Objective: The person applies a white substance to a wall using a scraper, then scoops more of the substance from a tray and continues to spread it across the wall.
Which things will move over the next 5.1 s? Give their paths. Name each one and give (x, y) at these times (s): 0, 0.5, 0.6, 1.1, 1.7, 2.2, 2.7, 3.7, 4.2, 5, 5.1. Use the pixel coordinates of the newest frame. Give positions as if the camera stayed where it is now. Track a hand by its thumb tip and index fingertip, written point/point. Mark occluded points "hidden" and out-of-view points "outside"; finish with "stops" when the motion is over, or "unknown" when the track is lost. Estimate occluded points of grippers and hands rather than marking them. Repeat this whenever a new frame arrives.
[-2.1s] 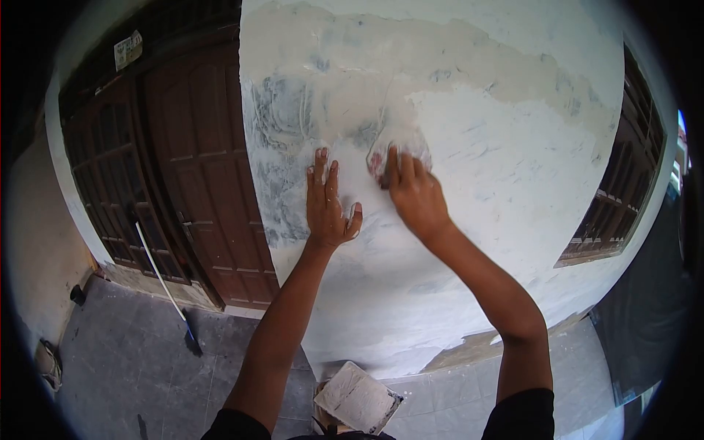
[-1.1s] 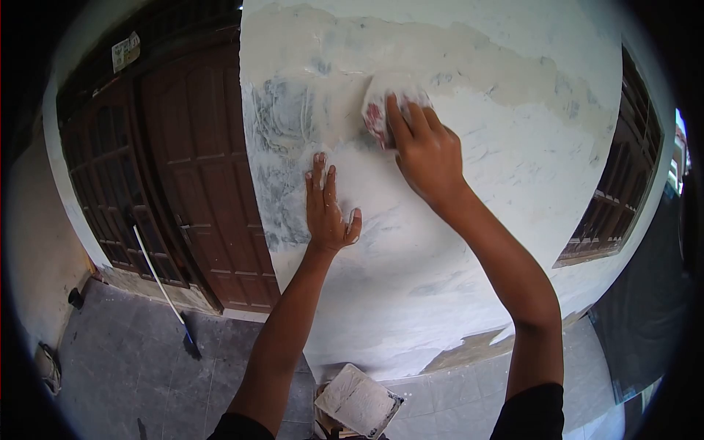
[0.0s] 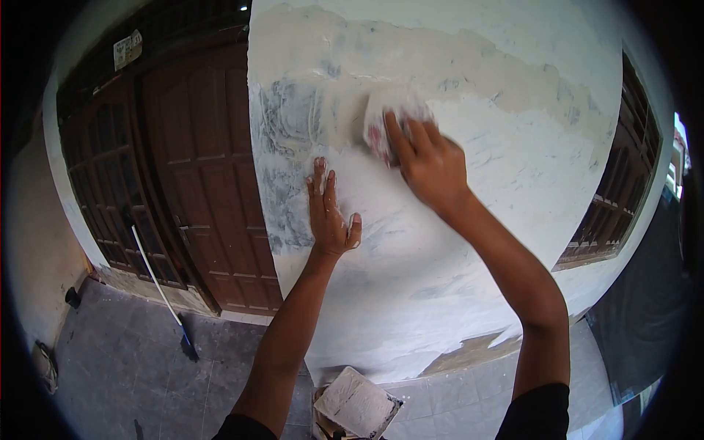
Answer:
putty-covered red scraper: (394, 124) (411, 162) (417, 115) (420, 151) (417, 146) (410, 169) (409, 186) (478, 123) (438, 119) (455, 236) (471, 192)
right hand: (404, 147)/(394, 115) (423, 179)/(409, 150) (423, 141)/(413, 107) (428, 175)/(422, 141) (426, 171)/(419, 138) (419, 189)/(411, 159) (417, 203)/(409, 173) (480, 161)/(480, 113) (445, 157)/(443, 148) (459, 248)/(446, 222) (487, 215)/(479, 188)

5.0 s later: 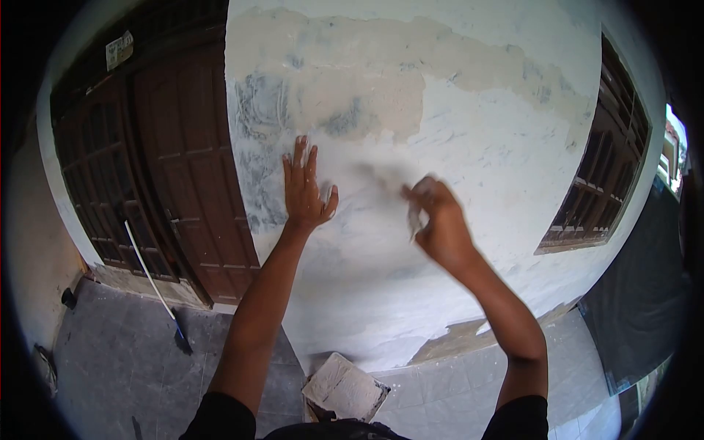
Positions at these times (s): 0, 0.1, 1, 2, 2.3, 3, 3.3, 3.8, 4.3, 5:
putty-covered red scraper: (414, 206) (424, 161) (407, 97) (401, 155) (405, 108) (388, 86) (380, 160) (378, 150) (393, 115) (406, 163)
left hand: (335, 183)/(313, 144) (339, 183)/(317, 144) (354, 177)/(338, 138) stops
right hand: (420, 218)/(404, 193) (442, 183)/(430, 157) (425, 126)/(418, 104) (419, 187)/(404, 159) (429, 150)/(412, 112) (409, 117)/(397, 91) (401, 178)/(393, 162) (398, 174)/(392, 162) (412, 141)/(399, 119) (422, 186)/(410, 166)

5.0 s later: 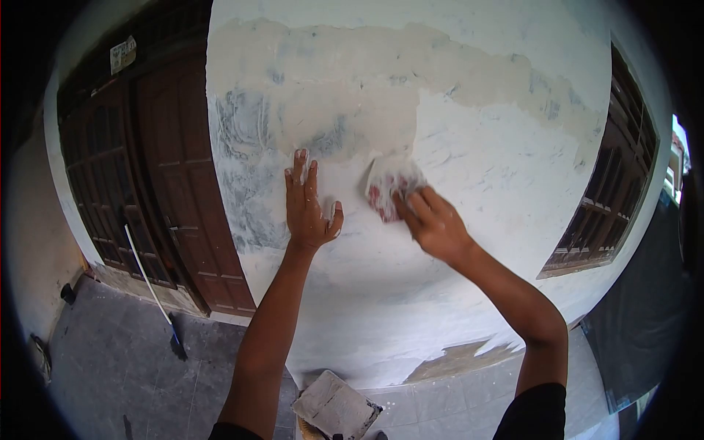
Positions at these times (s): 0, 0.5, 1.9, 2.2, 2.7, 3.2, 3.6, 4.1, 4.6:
putty-covered red scraper: (395, 188) (394, 167) (385, 153) (385, 173) (388, 157) (384, 137) (383, 139) (377, 169) (378, 189)
right hand: (413, 214)/(399, 192) (412, 195)/(399, 171) (410, 181)/(397, 154) (405, 195)/(391, 174) (409, 182)/(397, 157) (408, 167)/(395, 140) (416, 169)/(399, 136) (403, 191)/(386, 162) (404, 207)/(386, 181)

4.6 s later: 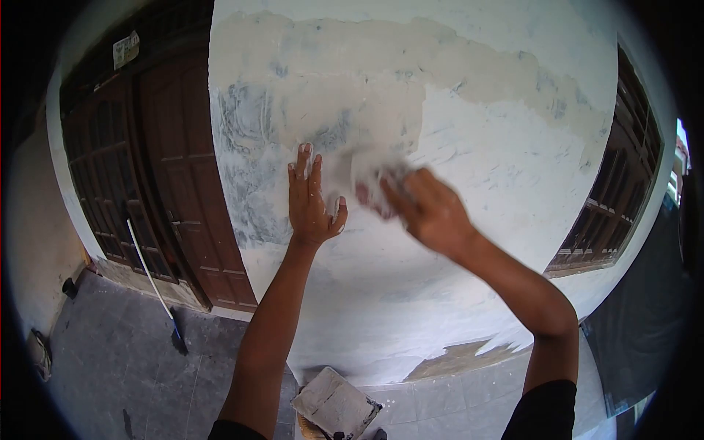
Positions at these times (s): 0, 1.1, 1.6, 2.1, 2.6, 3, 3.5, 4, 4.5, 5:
putty-covered red scraper: (382, 185) (380, 187) (388, 193) (387, 193) (388, 180) (395, 118) (403, 107) (400, 116) (404, 131) (390, 167)
right hand: (408, 204)/(390, 177) (407, 203)/(390, 178) (411, 211)/(398, 187) (407, 209)/(393, 188) (410, 195)/(393, 172) (417, 138)/(406, 110) (432, 135)/(412, 102) (421, 139)/(413, 105) (427, 152)/(419, 120) (411, 182)/(406, 162)

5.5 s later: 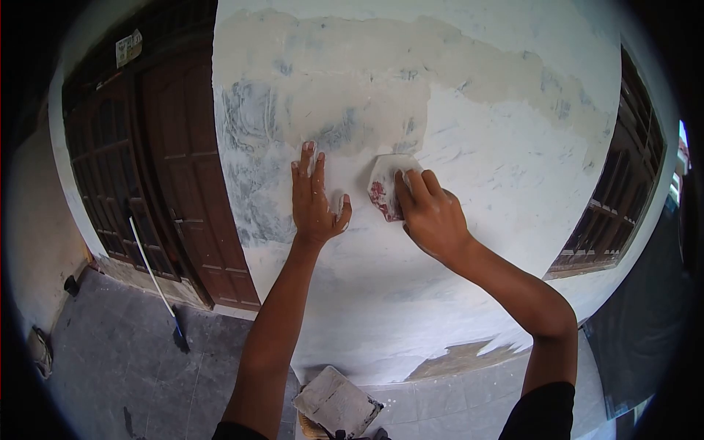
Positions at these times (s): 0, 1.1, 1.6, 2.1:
putty-covered red scraper: (394, 187) (392, 192) (390, 172) (391, 176)
right hand: (416, 203)/(411, 186) (411, 208)/(398, 179) (412, 191)/(397, 157) (414, 205)/(397, 163)

